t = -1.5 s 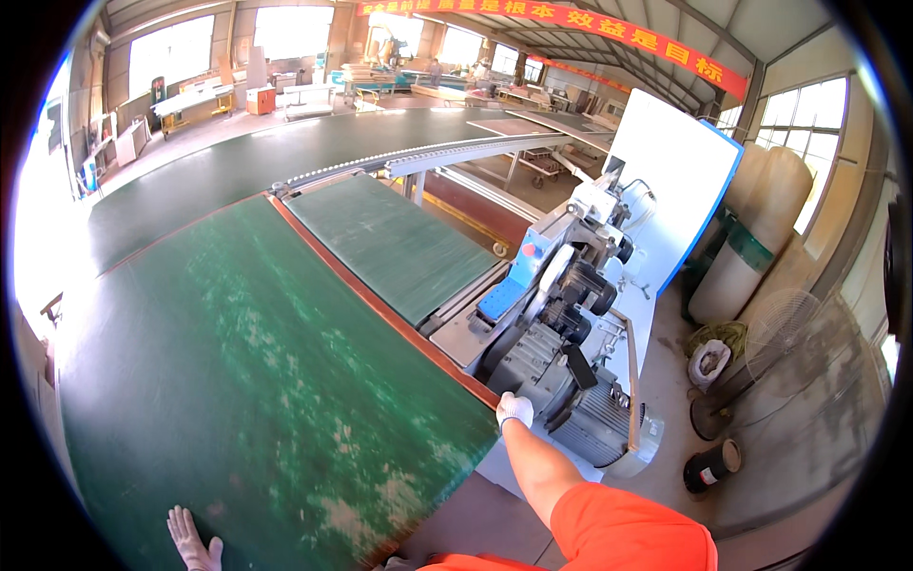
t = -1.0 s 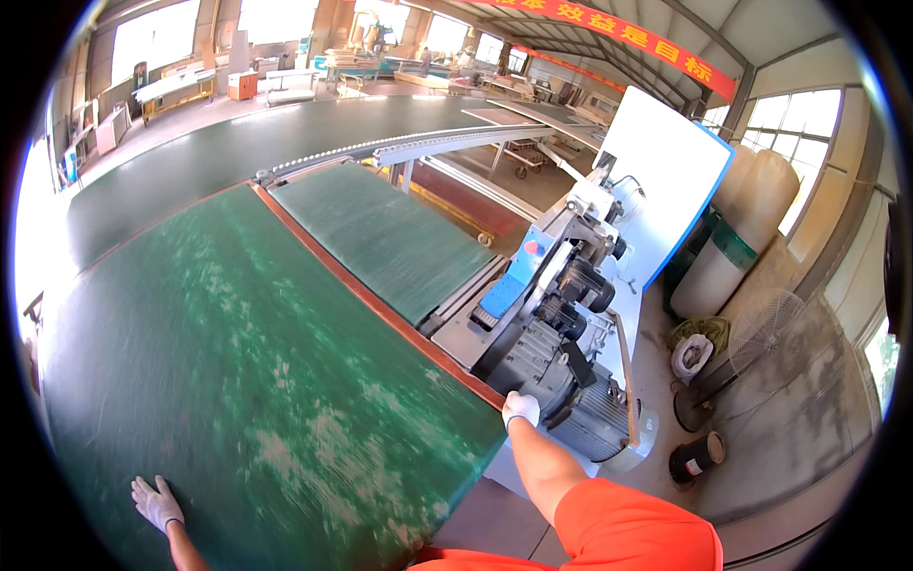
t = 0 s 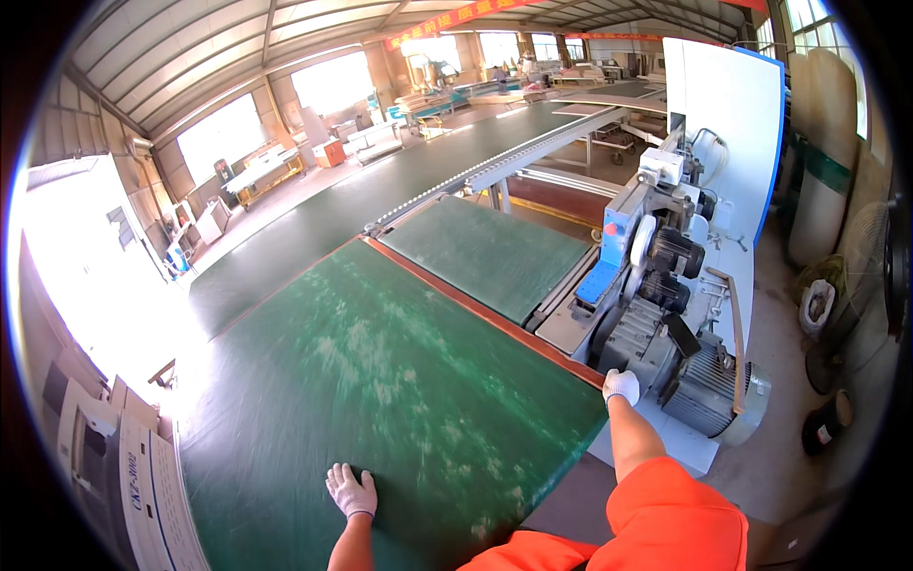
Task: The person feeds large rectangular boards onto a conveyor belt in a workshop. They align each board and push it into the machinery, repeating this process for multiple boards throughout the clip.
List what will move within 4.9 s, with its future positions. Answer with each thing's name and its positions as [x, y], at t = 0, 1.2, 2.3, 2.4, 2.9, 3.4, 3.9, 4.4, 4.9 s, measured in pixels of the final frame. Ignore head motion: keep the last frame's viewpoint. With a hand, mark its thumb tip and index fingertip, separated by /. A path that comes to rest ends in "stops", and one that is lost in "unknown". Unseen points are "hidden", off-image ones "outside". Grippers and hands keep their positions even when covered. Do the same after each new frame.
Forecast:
left hand: [366, 474]/[344, 466] [391, 486]/[373, 474] [341, 543]/[321, 535] [335, 551]/[316, 544] [302, 562]/[284, 566] [315, 516]/[295, 515] [339, 490]/[319, 486] [346, 482]/[328, 476] [353, 476]/[336, 469]

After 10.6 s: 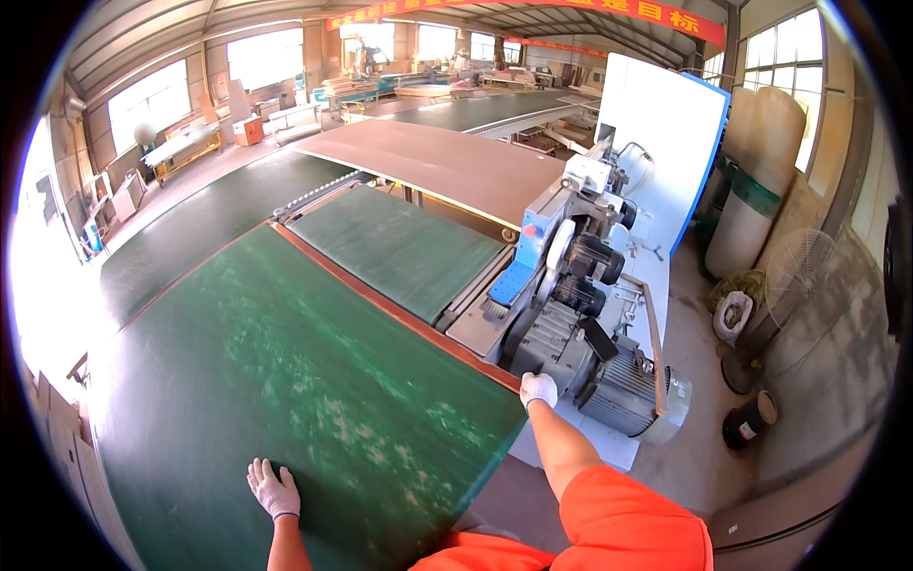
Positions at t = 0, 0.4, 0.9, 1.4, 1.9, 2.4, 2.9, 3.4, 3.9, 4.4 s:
large wide brown board: [438, 161] [438, 161] [438, 161] [438, 161] [438, 161] [438, 161] [393, 238] [405, 228] [381, 247] [316, 276]
right hand: [531, 375]/[532, 384] [531, 377]/[532, 385] [531, 375]/[530, 385] [529, 376]/[528, 384] [484, 358]/[490, 342] [435, 371]/[445, 344] unknown

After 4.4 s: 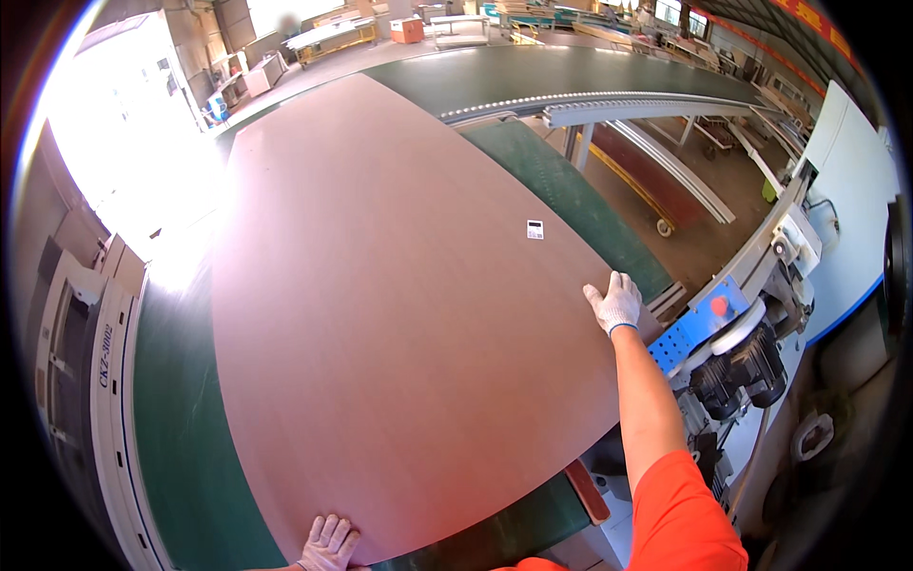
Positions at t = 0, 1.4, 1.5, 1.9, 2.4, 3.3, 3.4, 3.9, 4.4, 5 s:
large wide brown board: [388, 278] [98, 330] [104, 322] hidden hidden hidden hidden hidden hidden hidden
left hand: [365, 570]/[353, 532] [176, 466]/[156, 454] [169, 446]/[154, 437] [171, 401]/[157, 397] [214, 436]/[202, 424] [302, 504]/[280, 488] [310, 505]/[287, 487] [321, 506]/[303, 486] [298, 481]/[284, 462] [298, 479]/[284, 460]
right hand: [588, 289]/[618, 272] [169, 487]/[167, 476] [217, 488]/[212, 468] [375, 534]/[384, 513] [337, 489]/[354, 460] [440, 520]/[456, 490] [445, 517]/[462, 488] [438, 517]/[457, 494] [403, 528]/[426, 504] [396, 531]/[417, 510]

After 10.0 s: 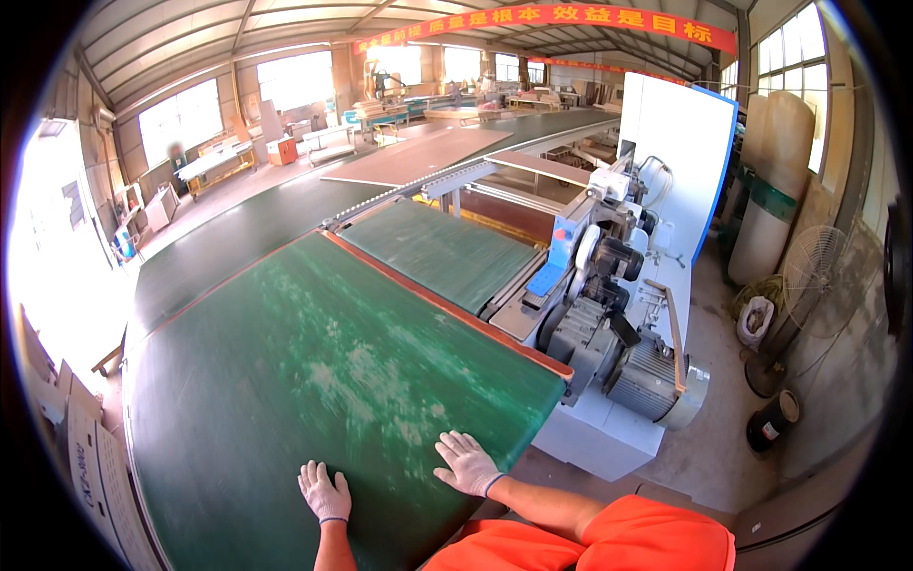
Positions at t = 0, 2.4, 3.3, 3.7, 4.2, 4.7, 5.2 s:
narrow brown board: [541, 167] [541, 167] [541, 167] [541, 167] [541, 167] [471, 240] [439, 266]

